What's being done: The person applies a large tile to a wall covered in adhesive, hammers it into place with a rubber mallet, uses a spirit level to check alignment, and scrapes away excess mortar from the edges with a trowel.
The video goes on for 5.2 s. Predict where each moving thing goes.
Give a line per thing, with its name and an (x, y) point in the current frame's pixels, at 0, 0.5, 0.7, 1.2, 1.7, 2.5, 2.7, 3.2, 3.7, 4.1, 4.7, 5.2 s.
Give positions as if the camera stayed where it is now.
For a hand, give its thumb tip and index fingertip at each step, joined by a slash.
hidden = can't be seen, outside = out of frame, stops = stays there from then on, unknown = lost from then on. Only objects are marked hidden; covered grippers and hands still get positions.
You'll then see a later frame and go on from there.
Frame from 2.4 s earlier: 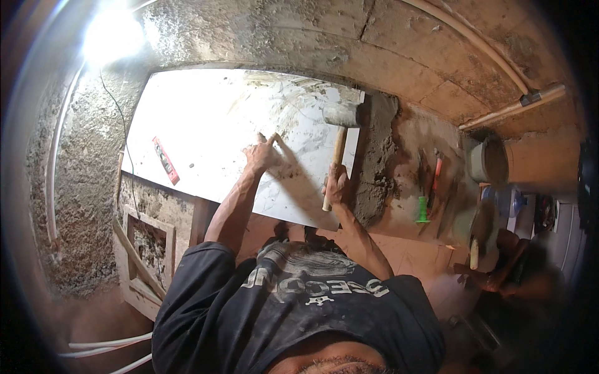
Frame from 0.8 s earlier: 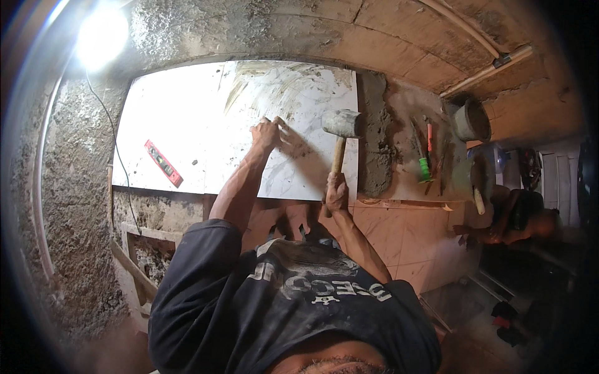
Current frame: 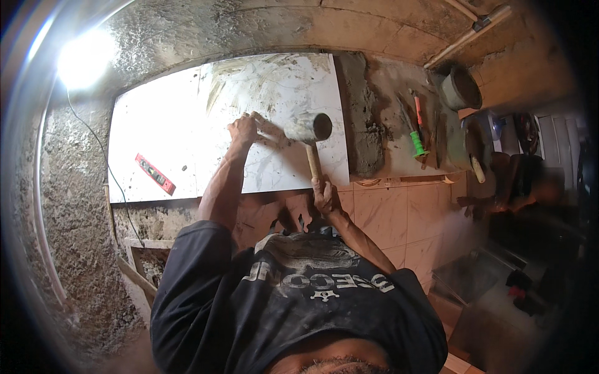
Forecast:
rubber mallet with wooden handle: (311, 146) (334, 164) (324, 164) (294, 165) (314, 176) (335, 167) (321, 158) (289, 102) (279, 75) (255, 72) (273, 78) (288, 74)
left hand: (253, 131)/(255, 119) (254, 134)/(256, 118) (254, 133)/(256, 118) (252, 128)/(255, 120) (252, 130)/(257, 120) (253, 125)/(255, 123) (253, 126)/(254, 122) (250, 126)/(250, 122) (254, 125)/(253, 123) (252, 126)/(252, 128) (210, 116)/(201, 103) (207, 119)/(209, 106)
right hand: (315, 180)/(320, 186) (333, 194)/(334, 198) (328, 196)/(330, 198) (308, 198)/(311, 200) (327, 206)/(330, 208) (346, 193)/(349, 196) (336, 184)/(341, 187) (307, 127)/(314, 133) (287, 101)/(295, 109) (260, 91)/(268, 103) (274, 102)/(276, 116) (283, 96)/(284, 110)

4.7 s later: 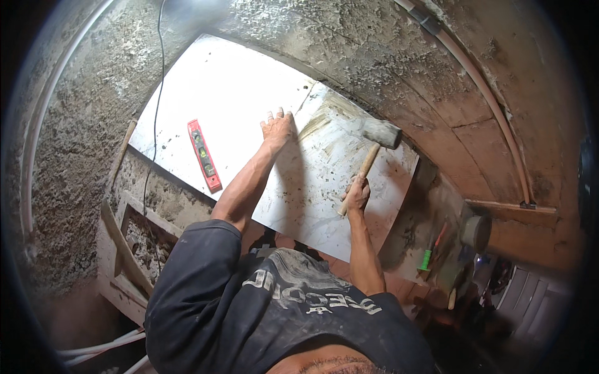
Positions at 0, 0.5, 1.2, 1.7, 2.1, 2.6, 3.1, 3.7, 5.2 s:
rubber mallet with wooden handle: (373, 151) (383, 154) (375, 156) (377, 179) (386, 188) (375, 201) (368, 213) (370, 223) (366, 176)
left hand: (290, 134)/(289, 114) (287, 135)/(296, 124) (282, 130)/(292, 126) (286, 129)/(296, 129) (293, 141)/(301, 129) (318, 190)/(321, 169) (315, 190)/(320, 168) (317, 188)/(320, 168) (265, 158)/(274, 153)
right hand: (362, 174)/(351, 182) (369, 172)/(358, 179) (365, 178)/(355, 185) (369, 203)/(359, 209) (371, 211)/(360, 217) (363, 227)/(355, 233) (362, 238)/(355, 245) (362, 247)/(355, 254) (362, 198)/(352, 206)

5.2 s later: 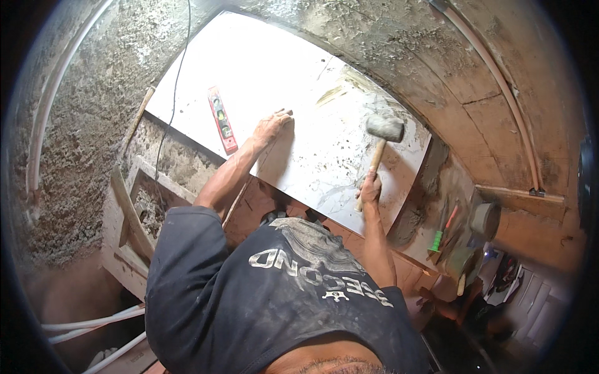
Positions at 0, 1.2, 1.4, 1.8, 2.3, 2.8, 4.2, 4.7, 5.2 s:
rubber mallet with wooden handle: (380, 147) (403, 137) (402, 136) (395, 137) (390, 158) (398, 169) (394, 142) (387, 139) (381, 143)
left hand: (282, 125)/(291, 121) (318, 102)/(323, 88) (320, 93)/(323, 81) (321, 93)/(321, 82) (319, 94)/(321, 83) (247, 143)/(242, 137) (295, 190)/(295, 195) stops
right hand: (376, 167)/(366, 177) (386, 152)/(377, 161) (390, 154)/(378, 163) (385, 152)/(374, 162) (381, 181)/(375, 191) (390, 194)/(385, 204) (393, 166)/(386, 177) (388, 164)/(381, 176) (383, 164)/(379, 176)

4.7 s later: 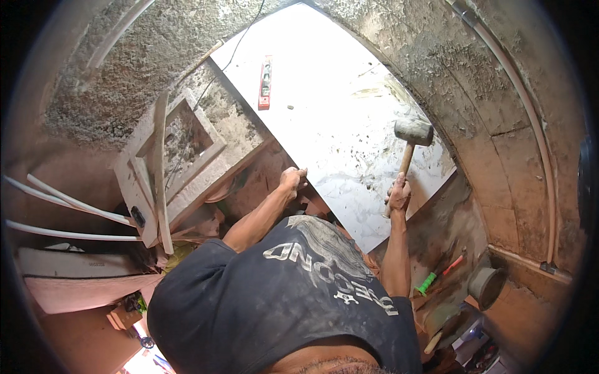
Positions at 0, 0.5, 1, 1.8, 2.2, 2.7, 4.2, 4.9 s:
rubber mallet with wooden handle: (409, 150) (403, 154) (397, 148) (384, 152) (394, 153) (436, 239) (469, 240) (467, 239)
left hand: (307, 169)/(305, 173) (306, 168)/(304, 172) (305, 170)/(303, 173) (307, 169)/(304, 172) (306, 169)/(303, 173) (331, 114)/(331, 104) (351, 89)/(355, 79) (355, 82)/(363, 80)
right hand: (402, 173)/(393, 186) (398, 174)/(392, 187) (391, 170)/(388, 183) (380, 174)/(377, 187) (390, 177)/(382, 190) (418, 253)/(407, 257) (456, 255)/(460, 257) (404, 222)/(412, 222)

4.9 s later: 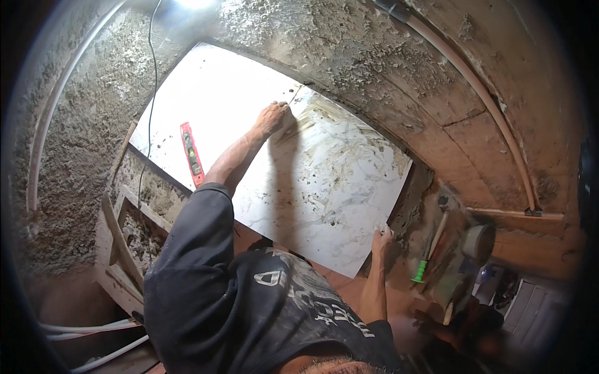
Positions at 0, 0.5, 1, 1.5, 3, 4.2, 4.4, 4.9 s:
steel trowel with pale wooden handle: (454, 299) (454, 299) (454, 299) (454, 299) (454, 299) (460, 296) (463, 290) (453, 247)
right hand: (377, 229)/(385, 225) (405, 235)/(416, 230) (434, 234)/(441, 234) (377, 184)/(381, 173) (427, 263)/(428, 265) (455, 303)/(459, 304) (448, 301)/(452, 302) (436, 261)/(442, 259)

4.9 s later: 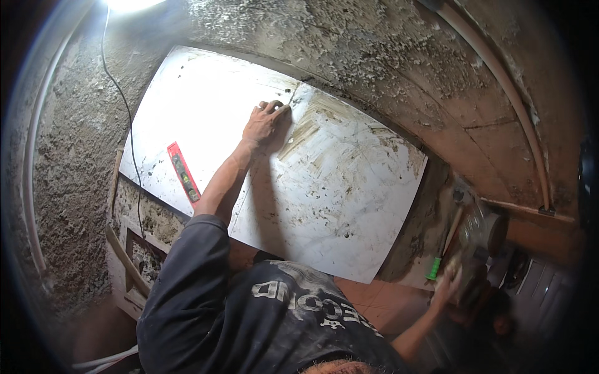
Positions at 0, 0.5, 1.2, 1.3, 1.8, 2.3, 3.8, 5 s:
steel trowel with pale wooden handle: (468, 252) (341, 97) (338, 88) (338, 91) (336, 88) (330, 80) (337, 84) (354, 99)
right hand: (450, 267)/(456, 263) (363, 119)/(360, 102) (363, 105)/(357, 96) (362, 107)/(355, 96) (369, 105)/(355, 94) (350, 97)/(354, 94) (366, 103)/(359, 93) (367, 125)/(367, 111)

